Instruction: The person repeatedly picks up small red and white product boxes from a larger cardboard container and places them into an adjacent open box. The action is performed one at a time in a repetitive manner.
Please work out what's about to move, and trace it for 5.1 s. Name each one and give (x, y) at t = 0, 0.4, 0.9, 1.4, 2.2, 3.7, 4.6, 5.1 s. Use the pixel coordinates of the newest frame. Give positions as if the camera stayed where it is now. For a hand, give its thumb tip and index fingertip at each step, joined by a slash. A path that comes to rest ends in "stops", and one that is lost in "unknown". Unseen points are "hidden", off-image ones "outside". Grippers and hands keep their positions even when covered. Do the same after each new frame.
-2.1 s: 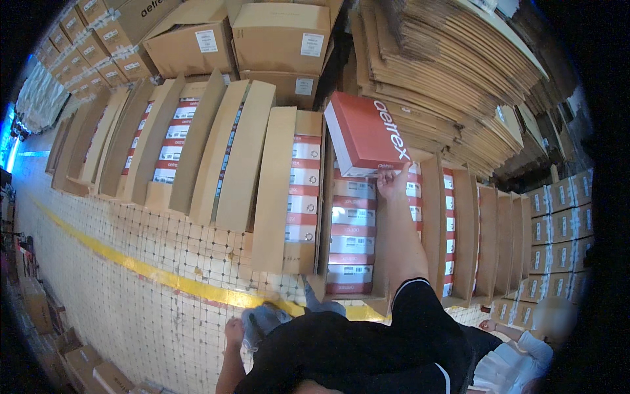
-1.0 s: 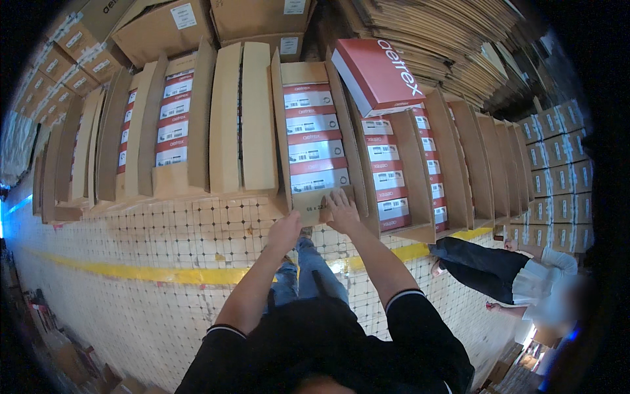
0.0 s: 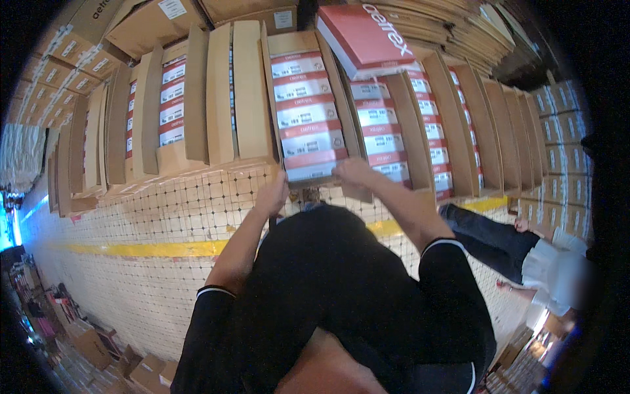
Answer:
long cardboard carton of shoe boxes: (306, 110) (304, 110) (305, 109) (306, 110) (305, 124) (304, 108) (305, 109) (301, 95)
left hand: (286, 184)/(283, 179) (280, 151)/(277, 141) (280, 149)/(279, 140) (282, 150)/(279, 142) (291, 189)/(284, 181) (290, 198)/(282, 181) (293, 207)/(284, 189) (294, 207)/(286, 188)
right hand: (342, 177)/(339, 173) (342, 147)/(340, 137) (343, 145)/(339, 134) (344, 145)/(341, 134) (337, 201)/(339, 190) (307, 168)/(308, 167) (303, 55)/(299, 63) outside

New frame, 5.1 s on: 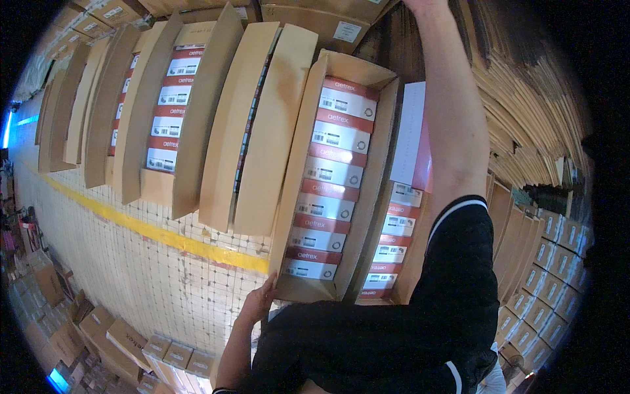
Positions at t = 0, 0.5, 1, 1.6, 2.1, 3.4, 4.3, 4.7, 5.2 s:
long cardboard carton of shoe boxes: (254, 130) (254, 130) (260, 123) (248, 129) (251, 142) (239, 139) (223, 162) (222, 164) (202, 194)
left hand: (276, 294)/(273, 272) (273, 277)/(270, 260) (229, 207)/(229, 192) (205, 204)/(206, 198) (204, 241)/(202, 233) (162, 123)/(169, 118) (193, 244)/(194, 239) (190, 245)/(191, 239) (188, 253)/(186, 247)
right hand: outside (284, 259)/(282, 258) (282, 286)/(287, 278) (229, 250)/(244, 237) (261, 242)/(279, 236) (303, 151)/(318, 146) (218, 246)/(224, 228) (230, 221)/(238, 207) (226, 268)/(230, 263)

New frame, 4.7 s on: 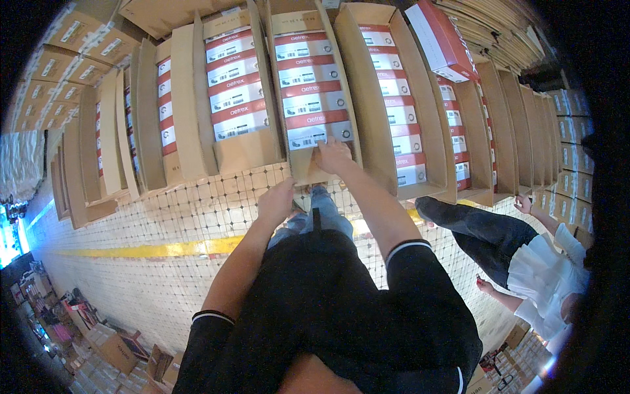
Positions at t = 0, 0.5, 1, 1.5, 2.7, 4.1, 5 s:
long cardboard carton of shoe boxes: (310, 94) (313, 107) (315, 96) (313, 91) (311, 84) (334, 91) (334, 91)
long cardboard carton of shoe boxes: (236, 91) (236, 91) (236, 91) (236, 91) (236, 91) (253, 95) (232, 60)
left hand: (295, 189)/(294, 185) (294, 202)/(289, 197) (297, 177)/(289, 171) (290, 178)/(283, 160) (293, 181)/(287, 169) (224, 180)/(221, 178) (152, 62)/(154, 71)
right hand: (320, 161)/(323, 146) (338, 200)/(339, 193) (362, 163)/(361, 148) (365, 159)/(365, 144) unknown

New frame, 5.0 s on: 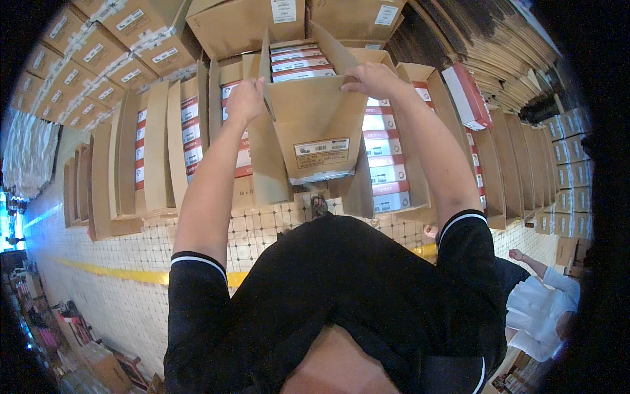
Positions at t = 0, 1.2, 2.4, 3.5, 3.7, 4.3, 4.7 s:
long cardboard carton of shoe boxes: (310, 98) (314, 141) (312, 131) (306, 109) (307, 110) (308, 125) (308, 125)
left hand: (263, 80)/(256, 89) (258, 244)/(258, 250) (300, 204)/(288, 178) (298, 221)/(291, 199) (298, 221)/(290, 197) (238, 206)/(228, 204) (225, 201)/(218, 201)
right hand: (346, 91)/(348, 80) (354, 216)/(356, 217) (329, 206)/(330, 202) outside unknown

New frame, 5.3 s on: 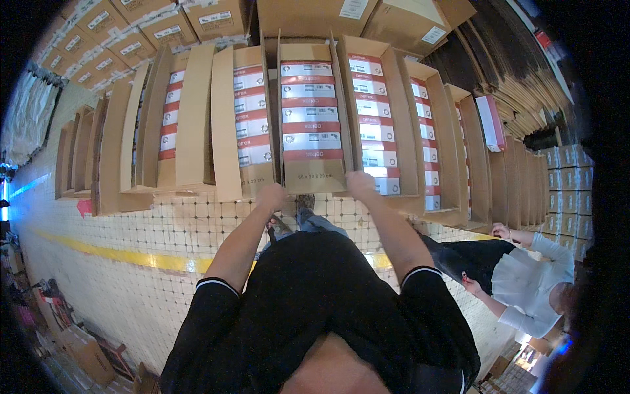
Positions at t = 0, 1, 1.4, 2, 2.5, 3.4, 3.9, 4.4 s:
long cardboard carton of shoe boxes: (311, 116) (315, 97) (313, 110) (307, 131) (310, 141) (310, 137) (309, 132) (310, 125)
left hand: (286, 190)/(278, 196) (264, 62)/(257, 72) (281, 142)/(273, 149) (280, 222)/(274, 222) (288, 221)/(287, 211) (285, 211)/(286, 199) (282, 212)/(283, 188) (285, 213)/(283, 195)
right hand: (348, 183)/(348, 179) (367, 57)/(363, 57) (364, 127)/(358, 123) (316, 184)/(317, 176) (329, 227)/(327, 220) (324, 223)/(327, 221) (305, 197)/(305, 194) (310, 139)/(313, 140)

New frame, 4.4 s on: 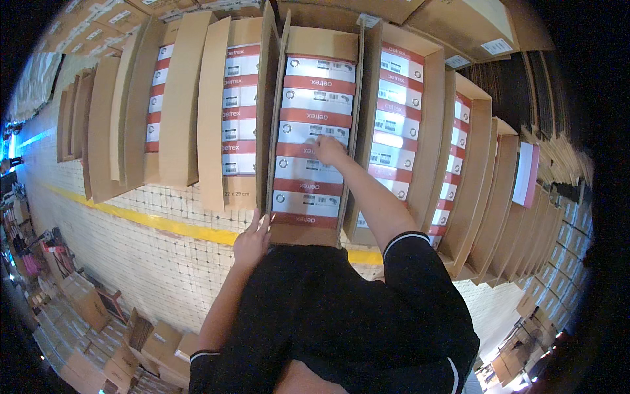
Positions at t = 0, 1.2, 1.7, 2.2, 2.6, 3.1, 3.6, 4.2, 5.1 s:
long cardboard carton of shoe boxes: (313, 136) (316, 117) (314, 137) stops
long cardboard carton of shoe boxes: (236, 114) (236, 114) (241, 111) (235, 115) (239, 114) (237, 115) (225, 105) (227, 94) (227, 97)
left hand: (267, 236)/(267, 216) (268, 239)/(269, 225) (234, 209)/(230, 193) (201, 198)/(195, 194) (218, 205)/(218, 205) (204, 198)/(202, 199) (147, 132)/(151, 140) (136, 97)/(142, 103) (131, 98)/(134, 107)

